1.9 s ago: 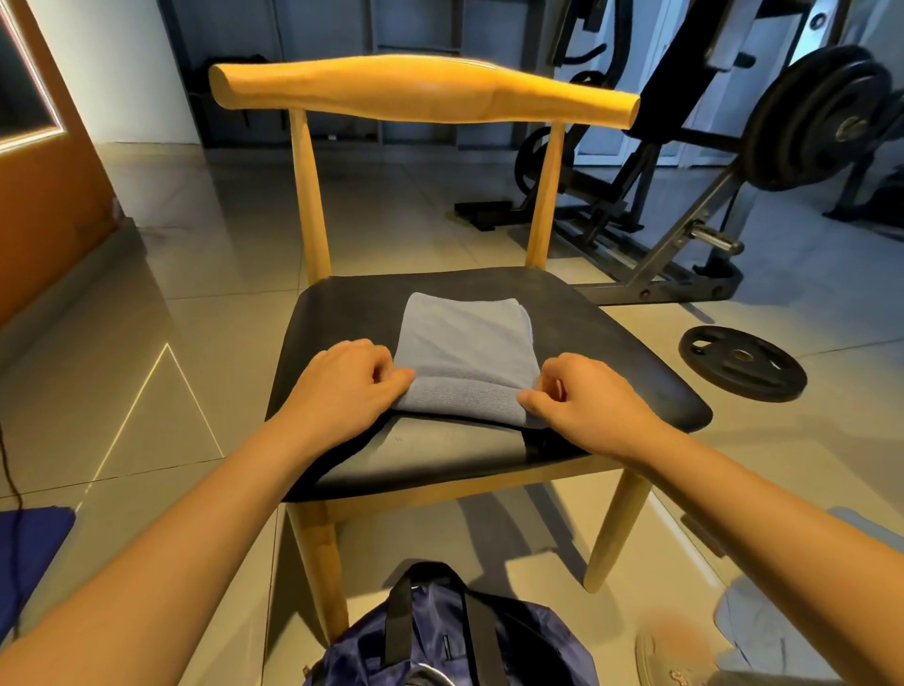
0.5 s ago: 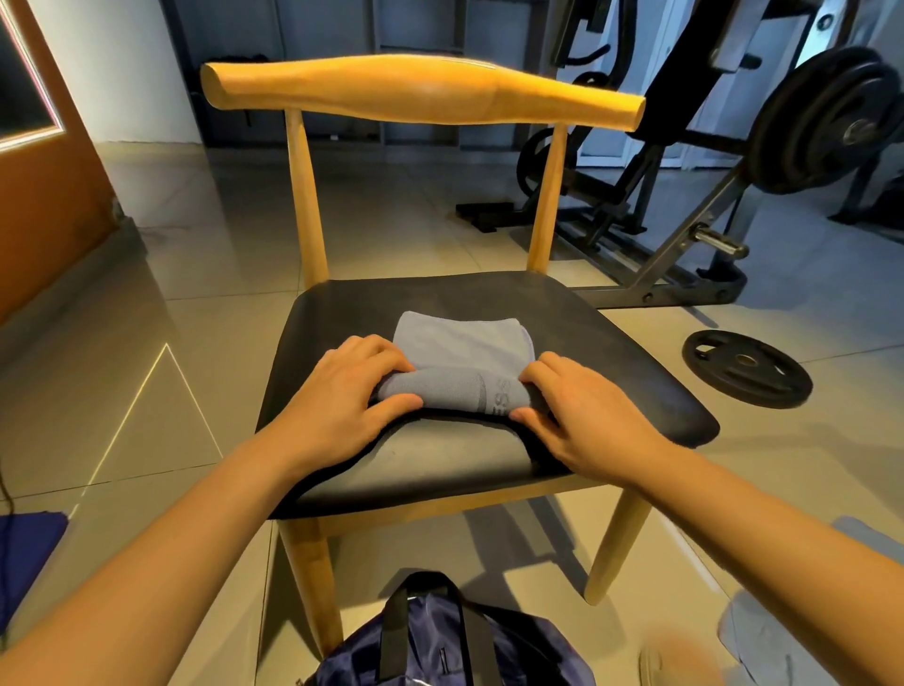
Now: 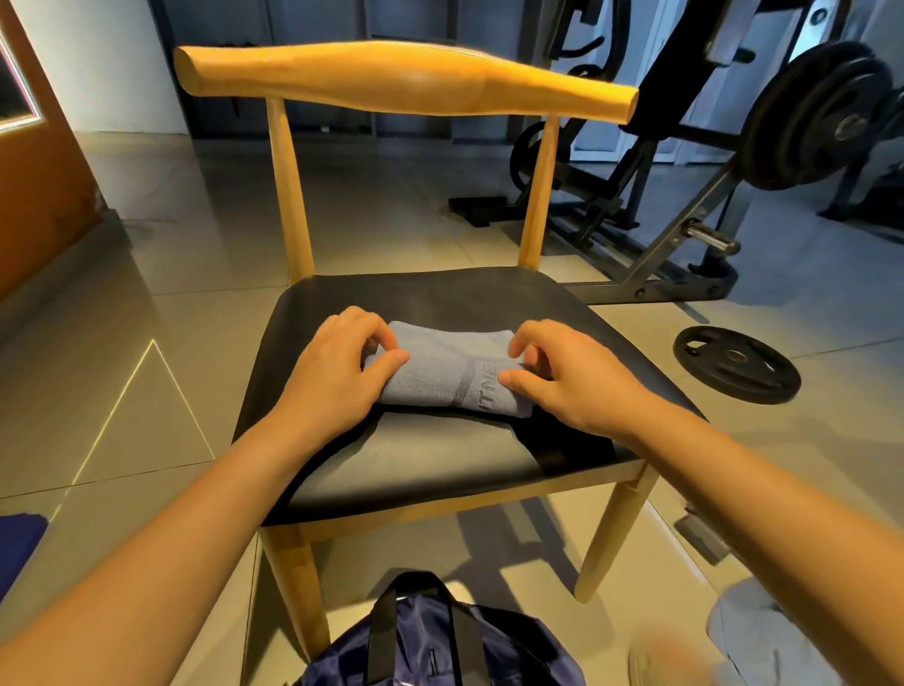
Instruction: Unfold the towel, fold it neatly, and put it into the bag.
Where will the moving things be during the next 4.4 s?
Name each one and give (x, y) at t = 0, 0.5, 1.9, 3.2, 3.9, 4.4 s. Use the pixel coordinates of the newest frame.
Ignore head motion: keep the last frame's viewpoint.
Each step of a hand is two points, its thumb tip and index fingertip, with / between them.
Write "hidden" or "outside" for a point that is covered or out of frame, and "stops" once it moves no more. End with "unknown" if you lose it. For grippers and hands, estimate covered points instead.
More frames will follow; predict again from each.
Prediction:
blue-grey towel: (452, 373) (450, 367) (448, 342) outside outside outside
navy duffel bag: (441, 648) (441, 648) (441, 648) (441, 648) outside outside
left hand: (405, 349)/(392, 356) (413, 367)/(412, 359) (435, 311)/(406, 340) (408, 522)/(374, 579) outside/(425, 684) (414, 641)/(393, 667)
right hand: (499, 373)/(514, 367) (493, 375)/(514, 388) (481, 321)/(466, 317) (412, 627)/(383, 567) outside outside

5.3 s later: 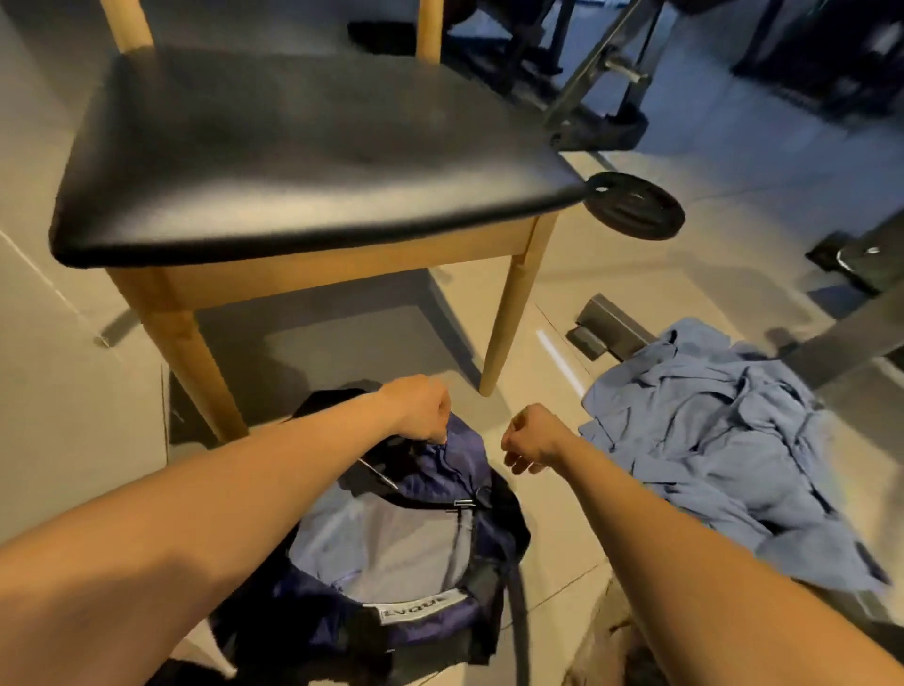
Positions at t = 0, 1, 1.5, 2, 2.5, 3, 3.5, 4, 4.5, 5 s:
blue-grey Yoga Fitness towel: hidden (684, 436) (736, 364) (771, 251) (733, 156) outside outside outside outside outside
left hand: (438, 438)/(434, 433) (666, 440)/(664, 439) (714, 290)/(717, 299) (696, 144)/(680, 142) outside outside outside outside outside outside
right hand: (510, 449)/(508, 459) (673, 438)/(683, 442) (746, 344)/(783, 346) (858, 204)/(875, 218) outside outside (382, 175)/(392, 164) (364, 223)/(390, 210) outside outside

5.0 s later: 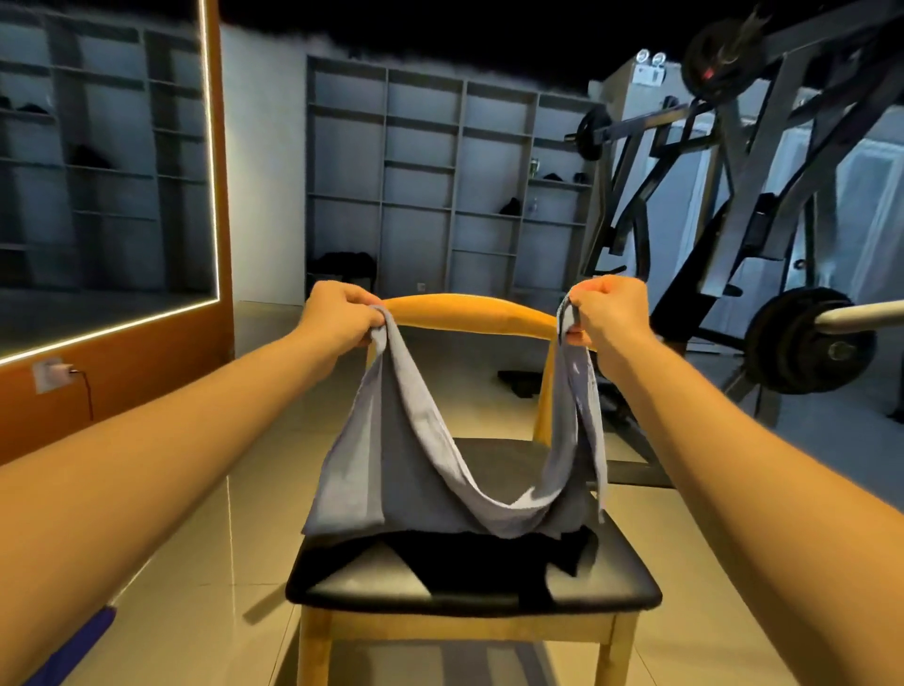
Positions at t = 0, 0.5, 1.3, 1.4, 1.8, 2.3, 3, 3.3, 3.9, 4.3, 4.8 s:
blue-grey Yoga Fitness towel: (452, 474) (467, 475) (490, 535) (489, 537) (486, 539) (487, 536) (497, 537) stops
left hand: (378, 320)/(388, 316) (458, 349)/(456, 335) (493, 419)/(499, 422) (492, 418)/(501, 421) (481, 422)/(496, 427) (489, 474)/(496, 474) (483, 536)/(487, 536) (515, 554)/(497, 532) (504, 568)/(494, 572) (463, 567)/(459, 573) (486, 608)/(486, 579)
right hand: (574, 301)/(563, 298) (508, 361)/(495, 352) (507, 416)/(509, 425) (499, 420)/(502, 430) (491, 420)/(497, 425) (515, 408)/(517, 420) (553, 435)/(543, 435) (558, 445)/(550, 444) (574, 453)/(566, 449) (577, 455)/(570, 449) (576, 462)/(569, 453)

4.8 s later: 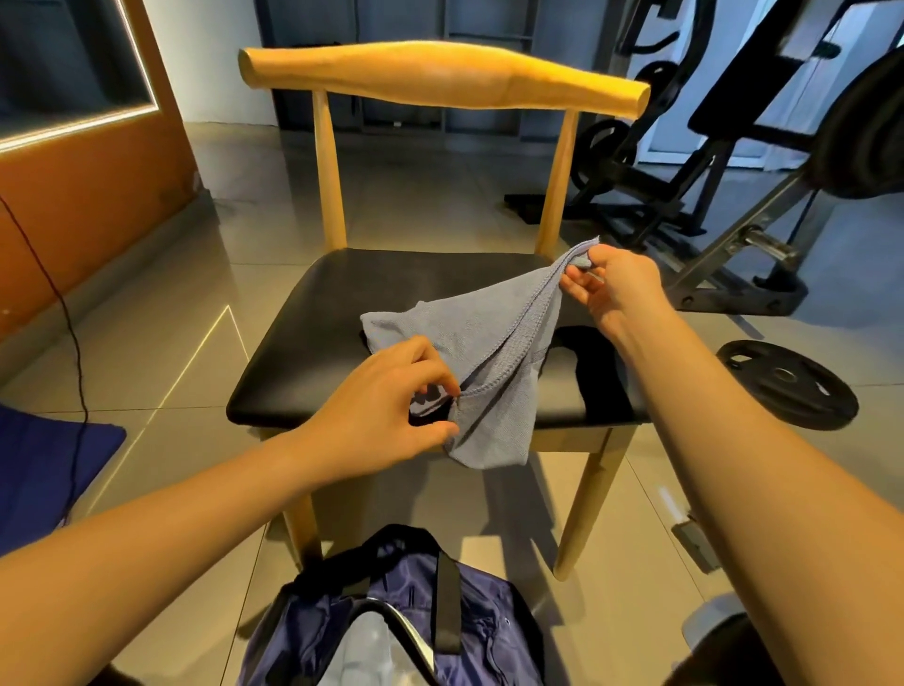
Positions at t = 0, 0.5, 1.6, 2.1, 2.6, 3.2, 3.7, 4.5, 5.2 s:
blue-grey Yoga Fitness towel: (483, 354) (484, 355) (469, 315) (381, 129) (344, 104) (418, 174) (436, 79) (407, 265) (405, 372)
left hand: (458, 426)/(459, 396) (466, 416)/(440, 419) (331, 295)/(332, 296) outside outside (213, 31)/(236, 26) outside (284, 281)/(294, 282) (285, 436)/(289, 439)
right hand: (585, 263)/(577, 253) (590, 260)/(585, 250) (604, 247)/(599, 239) outside outside outside outside (579, 290)/(568, 294) (534, 427)/(537, 431)

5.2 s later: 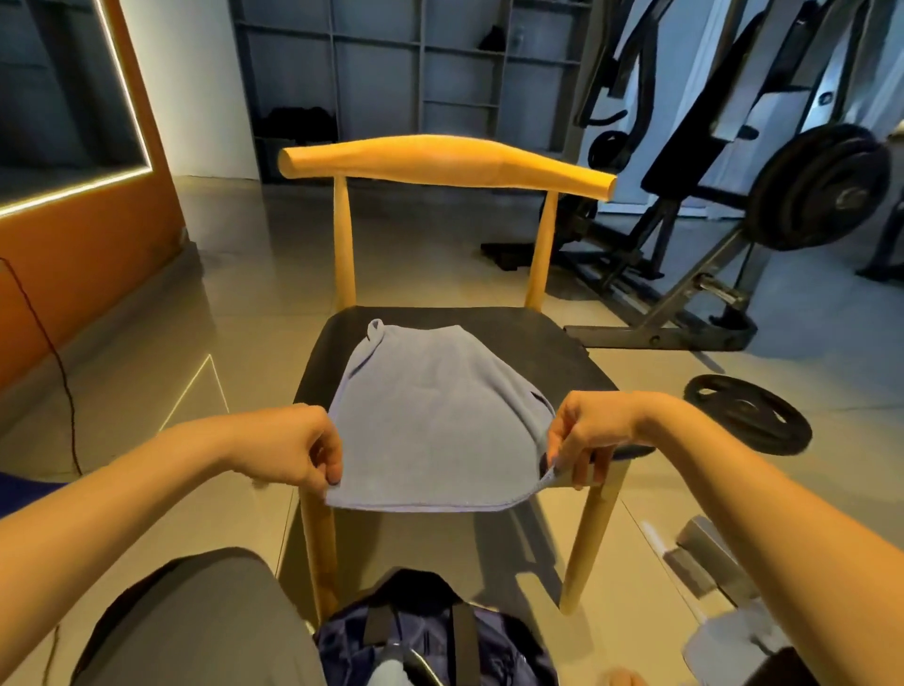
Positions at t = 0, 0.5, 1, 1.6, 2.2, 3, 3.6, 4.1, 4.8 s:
left hand: (336, 484)/(339, 486) (384, 323)/(375, 329) (379, 325)/(386, 331) (364, 319)/(363, 318) (425, 329)/(420, 333) (434, 357)/(425, 365) (440, 355)/(431, 361) (432, 345)/(434, 353) (448, 351)/(441, 333)
right hand: (551, 465)/(553, 468) (485, 358)/(470, 352) (476, 353)/(460, 355) (476, 349)/(462, 354) (503, 337)/(494, 338) (501, 359)/(503, 366) (494, 374)/(499, 381) (506, 355)/(516, 344) (509, 332)/(524, 343)

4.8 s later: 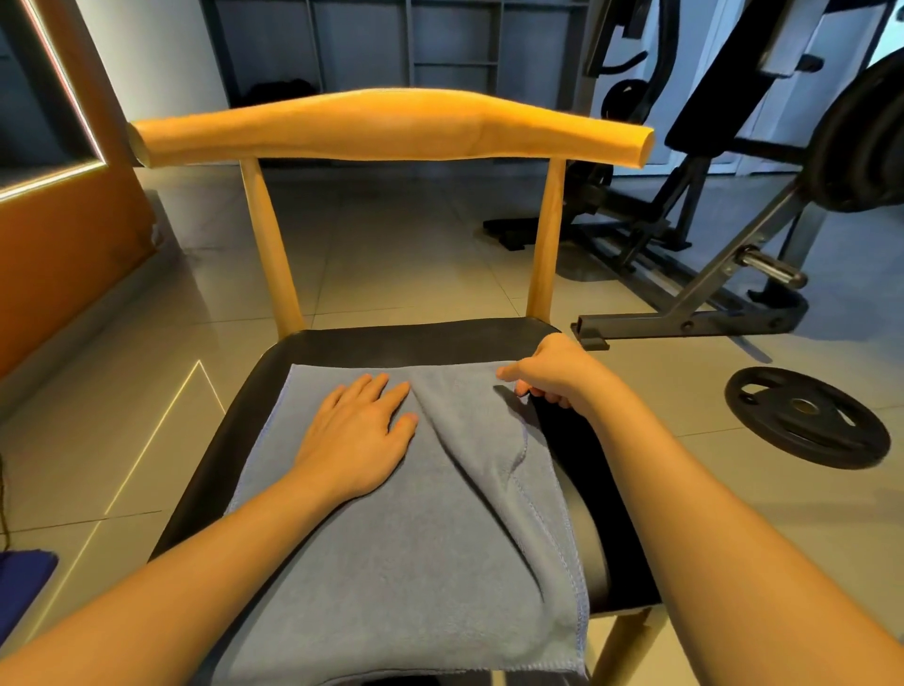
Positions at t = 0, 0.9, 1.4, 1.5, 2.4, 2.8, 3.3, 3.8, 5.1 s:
blue-grey Yoga Fitness towel: (410, 516) (406, 513) (401, 515) (401, 512) (399, 509) (404, 505) (408, 507) (411, 476) (401, 462)
left hand: (413, 404)/(406, 372) (418, 406)/(407, 373) (418, 407)/(406, 375) (418, 407)/(407, 376) (419, 407)/(406, 376) (373, 385)/(361, 370) (293, 374)/(286, 371) (307, 343)/(297, 348) (242, 475)/(251, 475)
right hand: (501, 368)/(524, 382) (518, 387)/(540, 396) (532, 446)/(548, 463) (546, 451)/(550, 464) (530, 475)/(547, 483) (541, 394)/(552, 400) (513, 367)/(520, 368) (516, 334)/(521, 339) (566, 463)/(564, 465)

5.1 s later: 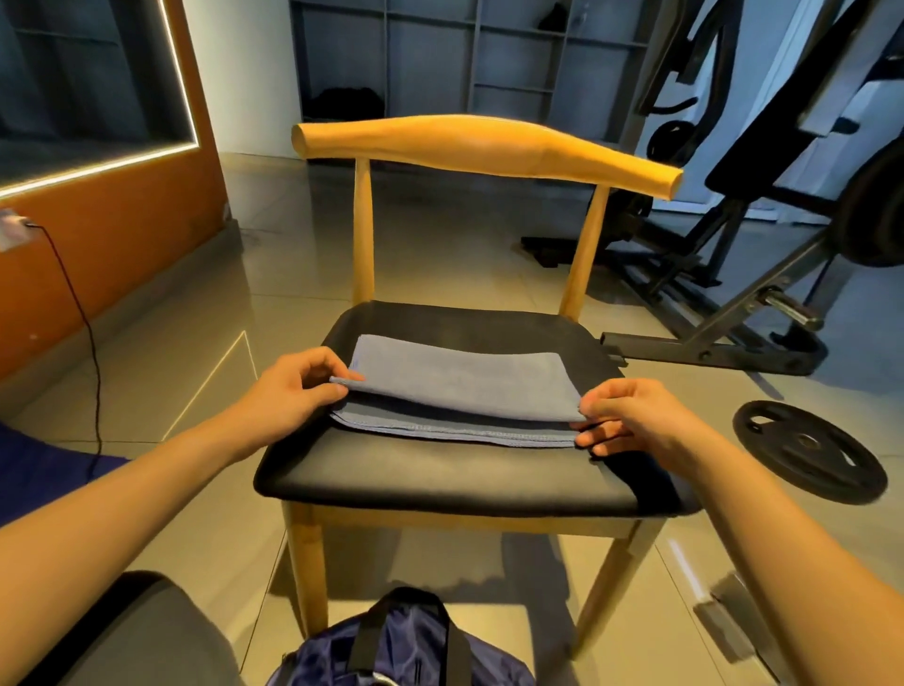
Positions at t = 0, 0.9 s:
left hand: (346, 382)/(353, 383) (394, 359)/(394, 334)
right hand: (581, 412)/(579, 414) (548, 367)/(567, 374)

